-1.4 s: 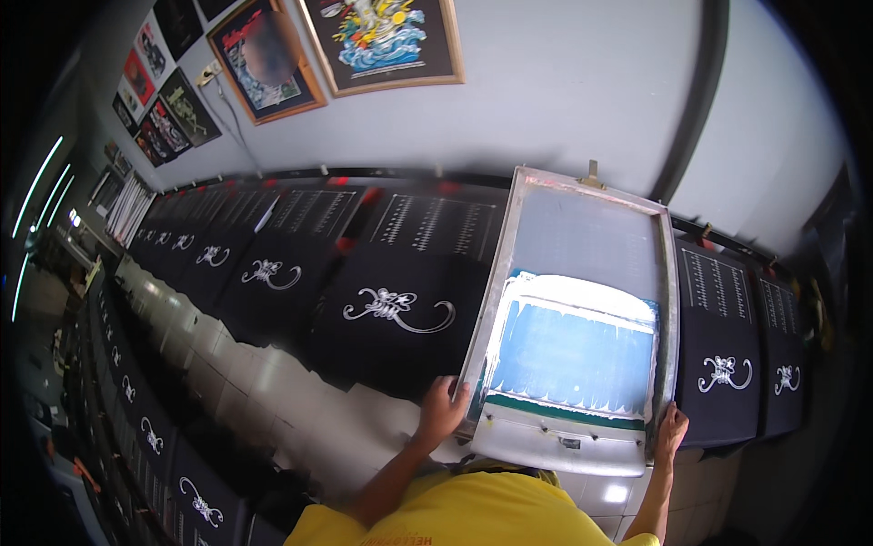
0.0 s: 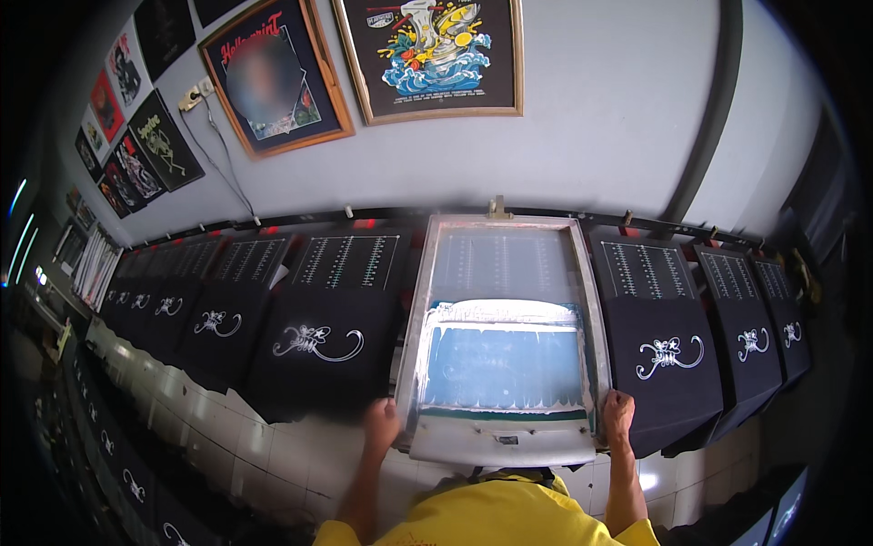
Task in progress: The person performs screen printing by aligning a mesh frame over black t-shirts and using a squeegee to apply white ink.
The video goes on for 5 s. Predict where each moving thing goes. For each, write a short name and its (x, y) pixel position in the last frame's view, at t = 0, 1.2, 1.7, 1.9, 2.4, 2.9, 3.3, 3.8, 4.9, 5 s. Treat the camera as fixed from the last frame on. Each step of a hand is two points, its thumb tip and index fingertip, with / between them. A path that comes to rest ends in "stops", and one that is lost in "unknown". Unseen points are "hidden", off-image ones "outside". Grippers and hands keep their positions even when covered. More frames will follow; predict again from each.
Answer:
metal squeegee with green blade: (503, 437) (504, 432) (500, 409) (504, 434) (502, 391) (502, 322) (507, 372) (500, 434) (504, 440) (496, 442)
left hand: (392, 400)/(391, 406) (436, 461)/(438, 430) (426, 415)/(435, 397) (427, 442)/(436, 424) (431, 387)/(437, 379) (434, 328)/(441, 319) (428, 377)/(437, 363) (425, 451)/(437, 431) (390, 393)/(391, 406) (383, 393)/(384, 406)
right hand: (614, 392)/(611, 400) (574, 457)/(565, 425) (581, 416)/(578, 403) (579, 440)/(575, 426) (575, 399)/(569, 380) (573, 327)/(572, 323) (585, 376)/(582, 370) (557, 459)/(566, 432) (612, 393)/(610, 388) (611, 395)/(609, 390)

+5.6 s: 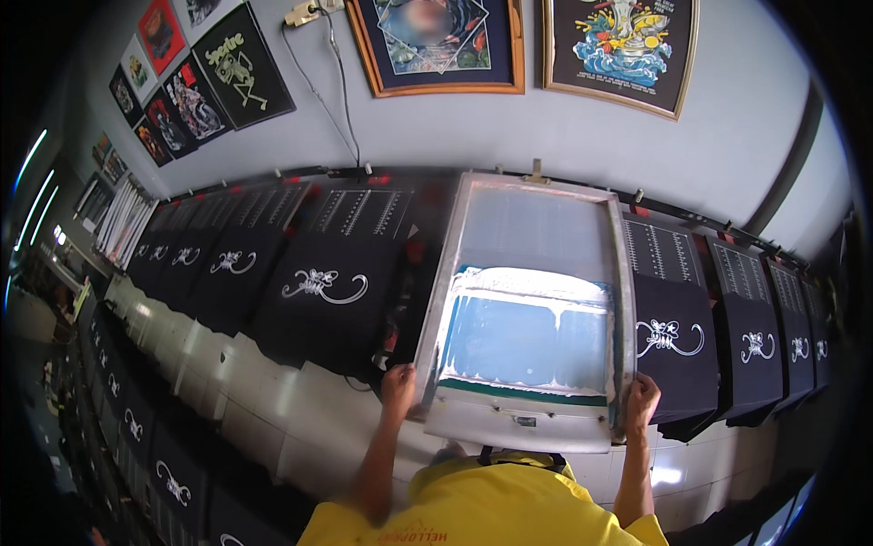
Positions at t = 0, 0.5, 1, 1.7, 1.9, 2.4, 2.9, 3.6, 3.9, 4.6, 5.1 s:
aluminium screen printing frame with blue mesh: (529, 300) (500, 287) stops
metal squeegee with green blade: (520, 420) (483, 395) (481, 395) (479, 395) (475, 394) (461, 397) (475, 392) (473, 381) (497, 308) (500, 298) (485, 378)
left hand: (412, 366)/(411, 368) (382, 342)/(383, 346) (382, 341)/(381, 352) (384, 342)/(383, 350) (376, 343)/(374, 352) (363, 345)/(362, 351) (365, 336)/(369, 331) (465, 417)/(480, 426) (466, 411)/(469, 426) (467, 414)/(464, 424) (459, 417)/(462, 425)
right hand: (638, 381)/(635, 373) (605, 366)/(604, 357) (602, 364)/(601, 356) (597, 363)/(597, 359) (592, 360)/(591, 355) (583, 367)/(587, 352) (577, 366)/(582, 353) (508, 392)/(506, 384) (521, 325)/(519, 307) (531, 311)/(531, 298) (512, 390)/(512, 378)

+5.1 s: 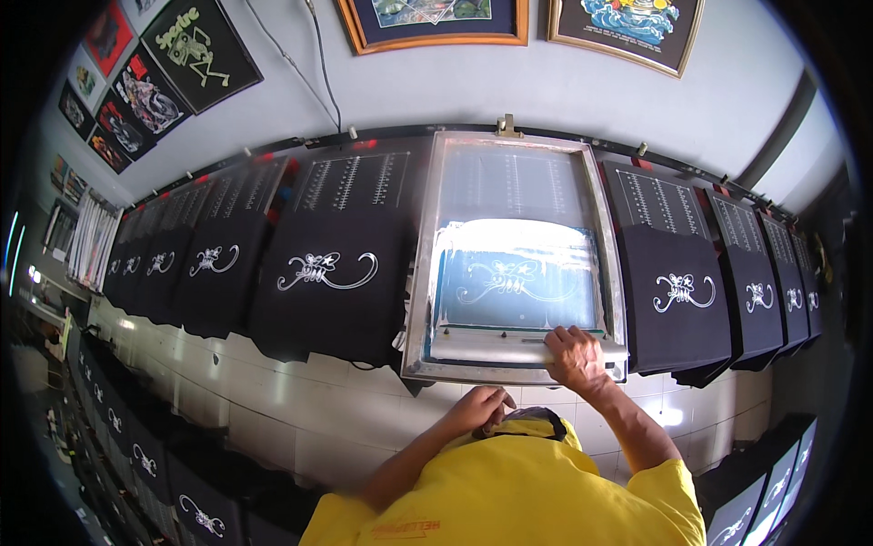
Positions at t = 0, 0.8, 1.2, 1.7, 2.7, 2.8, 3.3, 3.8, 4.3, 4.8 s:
aluminium screen printing frame with blue mesh: (516, 246) (516, 246) (516, 246) (516, 246) (516, 246) (516, 246) (516, 246) (518, 246) (520, 245) (435, 245)
metal squeegee with green blade: (525, 347) (524, 334) (523, 361) (520, 294) (521, 344) (518, 354) (518, 358) (516, 364) (526, 368) (431, 372)
left hand: (505, 393)/(508, 400) (448, 336)/(452, 327) (445, 357)/(448, 348) (450, 290)/(453, 283) (444, 345)/(450, 333) (443, 360)/(447, 347) (455, 383)/(451, 346) (407, 328)/(403, 325) (415, 319)/(409, 331) (317, 317)/(324, 321)
right hand: (555, 357)/(555, 345) (596, 344)/(597, 335) (592, 372)/(593, 364) (588, 310)/(588, 300) (592, 355)/(592, 347) (583, 370)/(587, 356) (574, 380)/(589, 356) (626, 324)/(623, 322) (631, 321)/(625, 339) (566, 329)/(563, 344)

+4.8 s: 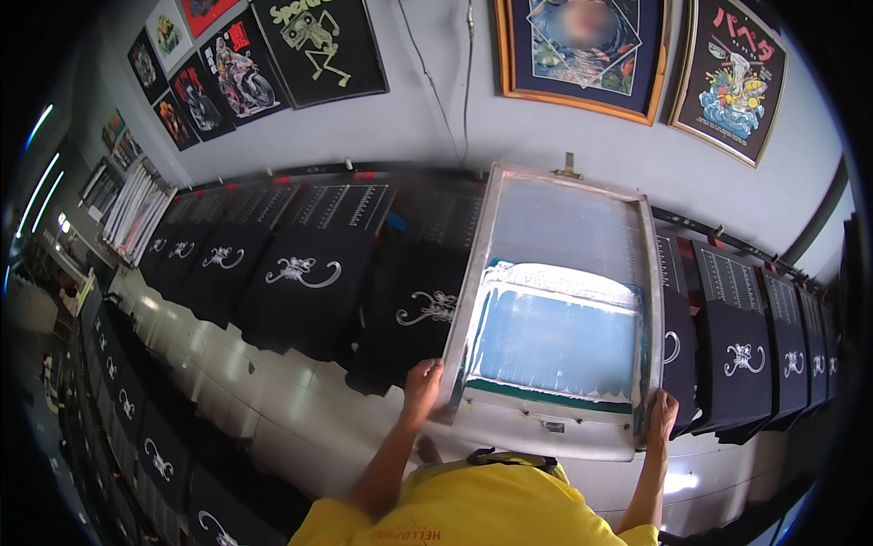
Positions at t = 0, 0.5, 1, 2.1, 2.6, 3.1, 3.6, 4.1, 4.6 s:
aluminium screen printing frame with blue mesh: (562, 303) (471, 291) (472, 284) stops
metal squeegee with green blade: (548, 425) (458, 399) (458, 392) (444, 390) (453, 357) (446, 396) (468, 310) (470, 271) (450, 374)
left hand: (440, 361)/(442, 365) (359, 338)/(360, 346) (362, 332)/(365, 335) (360, 389)/(376, 367) (374, 345)/(385, 335) (373, 375)/(381, 368) (397, 298)/(406, 291) (397, 265)/(408, 258) (373, 360)/(382, 353)
right hand: (662, 389)/(654, 402) (580, 378)/(576, 389) (573, 371)/(568, 381) (501, 429)/(498, 394) (518, 378)/(522, 369) (513, 415)/(513, 395) (530, 328)/(531, 314) (536, 284)/(535, 277) (518, 398)/(515, 389)

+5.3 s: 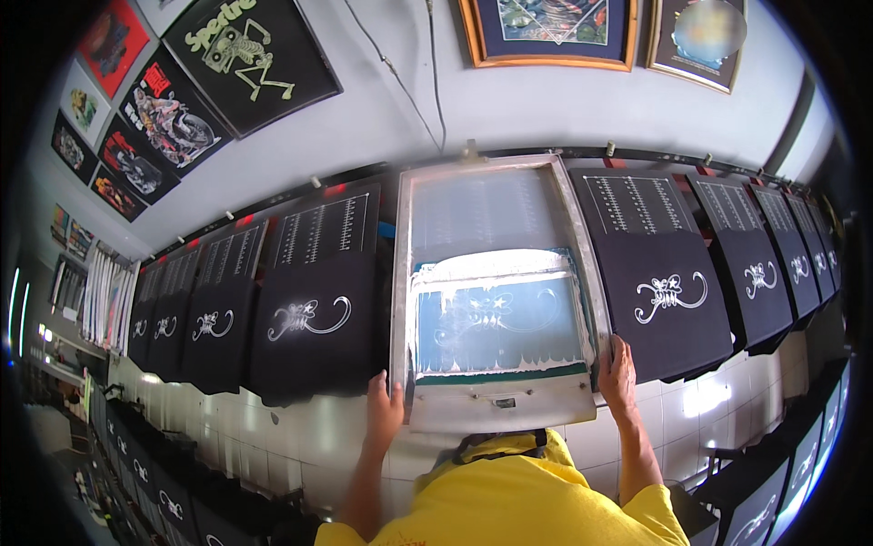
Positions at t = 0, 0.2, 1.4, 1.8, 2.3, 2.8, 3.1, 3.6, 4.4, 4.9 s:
aluminium screen printing frame with blue mesh: (494, 278) (495, 281) (345, 297) (330, 291) (330, 286) (335, 286) (339, 285) (334, 286) (325, 285) (323, 286)
metal squeegee with green blade: (502, 403) (503, 401) (343, 411) (322, 390) (322, 384) (324, 385) (328, 387) (317, 387) (312, 382) (310, 377)
left hand: (402, 386)/(390, 375) (394, 367)/(393, 381) (262, 369)/(267, 382) (251, 353)/(253, 368) (252, 351)/(258, 359) (253, 353)/(259, 362) (262, 357)/(262, 362) (252, 355)/(250, 365) (246, 357)/(242, 347) (253, 397)/(259, 376)
right hand: (606, 354)/(614, 337) (613, 342)/(615, 333) (455, 370)/(453, 356) (418, 354)/(419, 343) (417, 344)/(420, 333) (420, 346)/(424, 334) (418, 345)/(422, 336) (409, 347)/(413, 337) (377, 348)/(380, 336) (350, 400)/(336, 380)

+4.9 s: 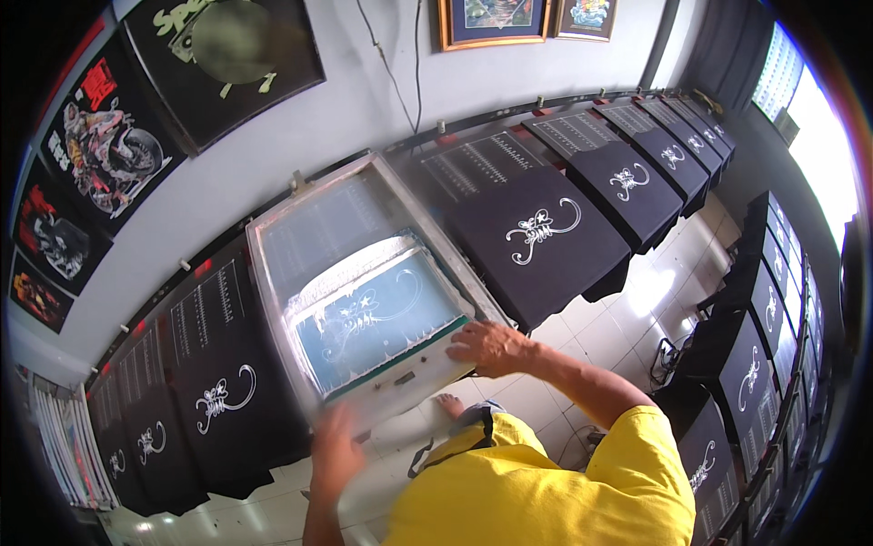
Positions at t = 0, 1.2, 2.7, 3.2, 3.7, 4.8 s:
aluminium screen printing frame with blue mesh: (360, 280) (360, 280) (360, 280) (360, 283) (362, 279) (244, 362)
metal squeegee with green blade: (401, 378) (401, 353) (414, 373) (417, 376) (425, 377) (284, 461)
left hand: (355, 439)/(351, 409) (336, 387)/(337, 375) (360, 425)/(354, 404) (318, 407)/(306, 399) (312, 402)/(313, 403) (205, 460)/(209, 461)
right hand: (474, 360)/(453, 348) (470, 316)/(459, 307) (480, 368)/(471, 338) (497, 296)/(497, 282) (494, 278)/(499, 293) (349, 388)/(360, 398)

